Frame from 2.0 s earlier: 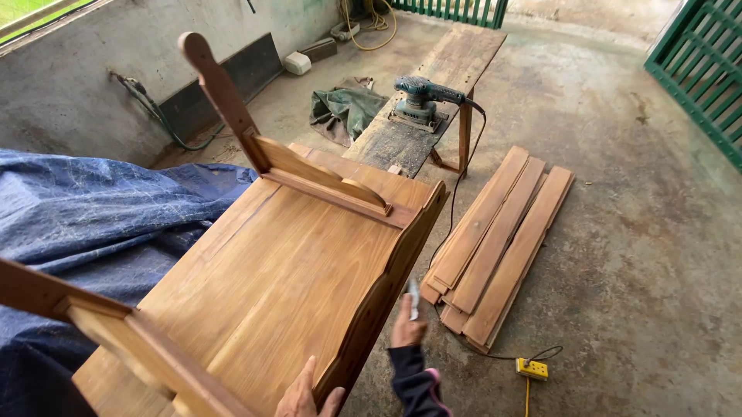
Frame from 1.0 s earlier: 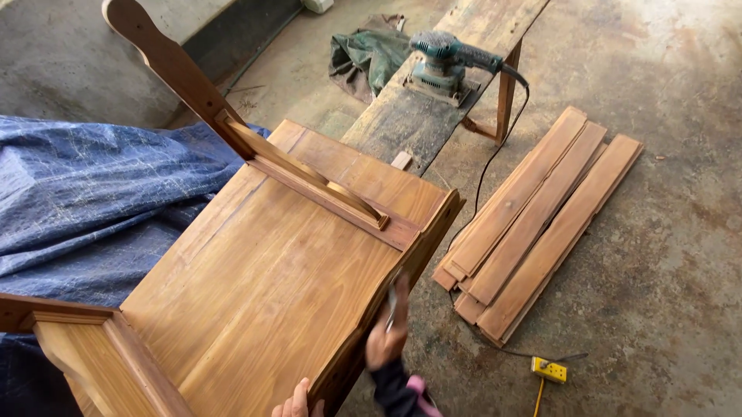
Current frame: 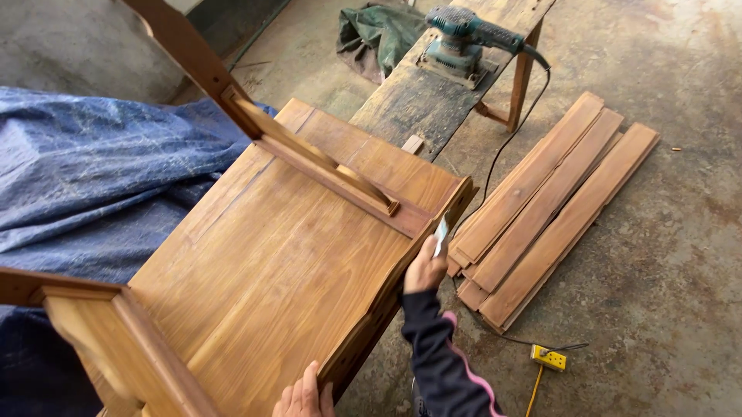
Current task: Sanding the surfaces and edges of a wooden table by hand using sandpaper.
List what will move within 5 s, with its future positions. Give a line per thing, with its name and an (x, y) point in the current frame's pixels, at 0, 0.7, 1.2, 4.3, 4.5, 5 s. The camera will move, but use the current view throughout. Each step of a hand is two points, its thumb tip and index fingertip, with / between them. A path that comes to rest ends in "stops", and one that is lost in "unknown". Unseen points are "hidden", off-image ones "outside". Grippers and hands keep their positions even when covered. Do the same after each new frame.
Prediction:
folded grey-white sandpaper: (441, 235) outside outside (460, 223) (427, 277) (445, 261)
left hand: (327, 383)/(309, 362) outside outside unknown
right hand: (436, 239)/(441, 233) outside outside/(333, 403) (450, 232)/(446, 229) (422, 271)/(428, 261) (442, 255)/(448, 251)

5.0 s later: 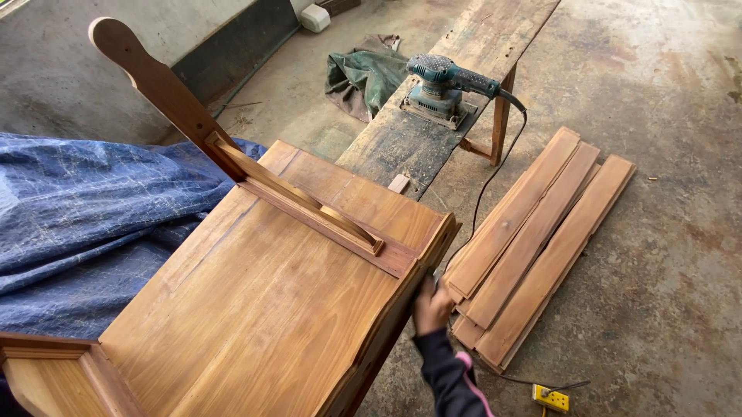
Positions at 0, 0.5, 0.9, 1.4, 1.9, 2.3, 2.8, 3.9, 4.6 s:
folded grey-white sandpaper: (434, 283) (399, 338) (356, 404) outside outside outside outside outside outside
right hand: (431, 277)/(437, 272) (396, 329)/(399, 314) (354, 397)/(363, 373) outside outside outside outside outside outside

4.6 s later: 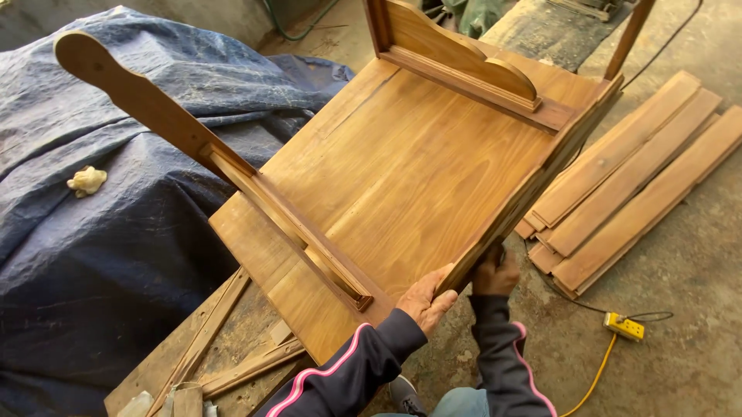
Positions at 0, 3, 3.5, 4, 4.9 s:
folded grey-white sandpaper: (499, 254) (575, 145) (583, 125) (578, 132) (563, 128)
right hand: (487, 246)/(479, 252) (587, 143)/(587, 126) (580, 131)/(566, 143) (580, 125)/(574, 123) (564, 143)/(567, 119)

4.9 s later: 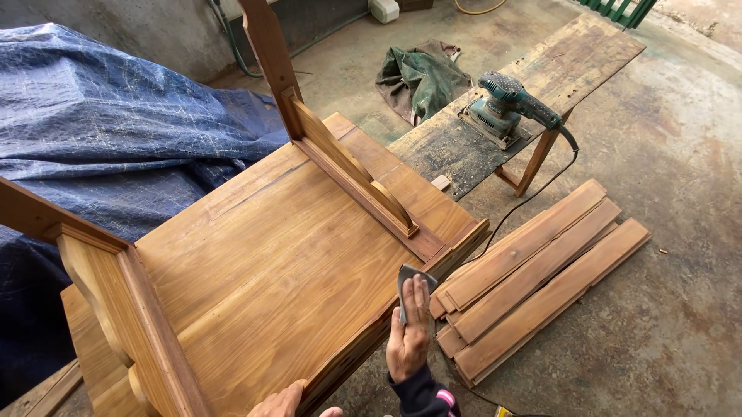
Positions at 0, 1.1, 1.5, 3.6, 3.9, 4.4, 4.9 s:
folded grey-white sandpaper: (412, 285) (401, 283) (379, 313) (494, 248) (473, 290) (488, 234) (457, 224)
left hand: (331, 405)/(300, 377) (350, 361)/(316, 337) (358, 352)/(344, 338) (368, 358)/(334, 332) (464, 283)/(459, 284) (448, 272)/(435, 241) (441, 262)/(432, 249)
right hand: (408, 302)/(417, 275) (430, 304)/(401, 279) (413, 327)/(382, 304) (503, 233)/(496, 236) (481, 273)/(464, 268) (484, 242)/(484, 240) (469, 231)/(466, 216)

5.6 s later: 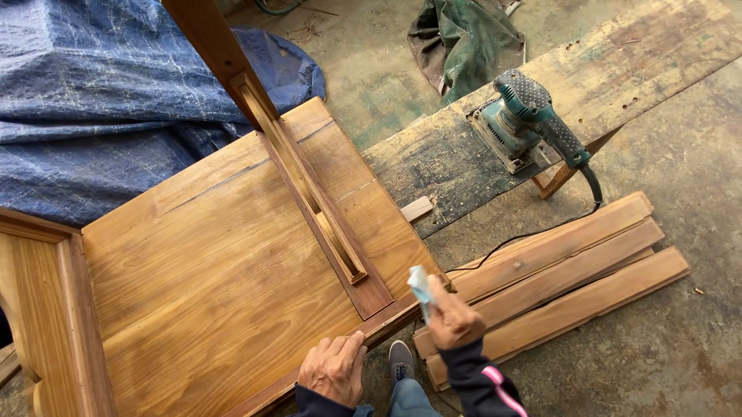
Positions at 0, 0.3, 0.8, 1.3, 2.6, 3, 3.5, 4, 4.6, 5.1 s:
folded grey-white sandpaper: (419, 286) (385, 306) (448, 270) (457, 267) (369, 338) (341, 336) (322, 342) (241, 379) (309, 344) (343, 330)
left hand: (363, 349)/(358, 335) (360, 347)/(357, 328) (363, 347)/(360, 332) (364, 348)/(361, 335) outside/(263, 376) outside/(248, 401) outside/(229, 415) outside outside/(222, 412) outside
right hand: (430, 295)/(435, 275) (411, 321)/(405, 293) (451, 274)/(450, 269) (454, 272)/(454, 272) (382, 340)/(383, 322) (352, 340)/(353, 321) (327, 345)/(331, 330) (249, 392)/(256, 368) (316, 350)/(321, 335) (350, 334)/(349, 326)

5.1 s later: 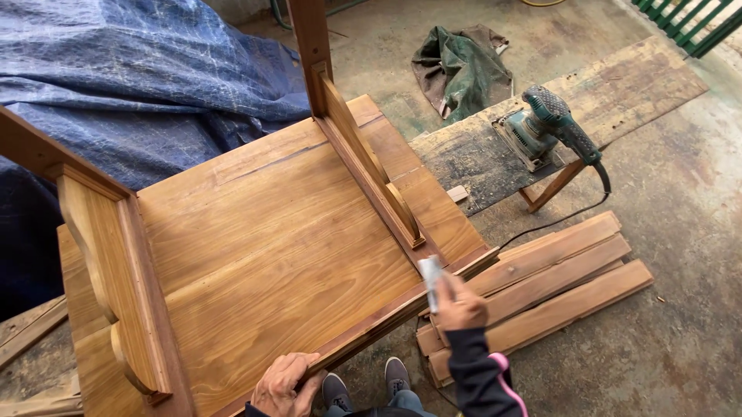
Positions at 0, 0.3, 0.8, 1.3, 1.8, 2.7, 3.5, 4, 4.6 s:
folded grey-white sandpaper: (432, 279) (391, 304) (422, 305) (385, 366) (343, 332) (322, 330) (320, 331) (375, 331) (396, 294)
left hand: (320, 376)/(316, 352) (330, 377)/(323, 359) (326, 373)/(310, 335) (358, 376)/(369, 371) (261, 415)/(256, 378) (243, 414)/(240, 396) (247, 415)/(244, 391) outside/(252, 393) outside/(261, 368)
right hand: (440, 282)/(437, 277) (403, 312)/(406, 293) (425, 307)/(420, 298) (404, 381)/(420, 301) (345, 352)/(340, 339) (321, 348)/(328, 339) (319, 355)/(328, 340) (383, 325)/(385, 318) (405, 311)/(400, 296)

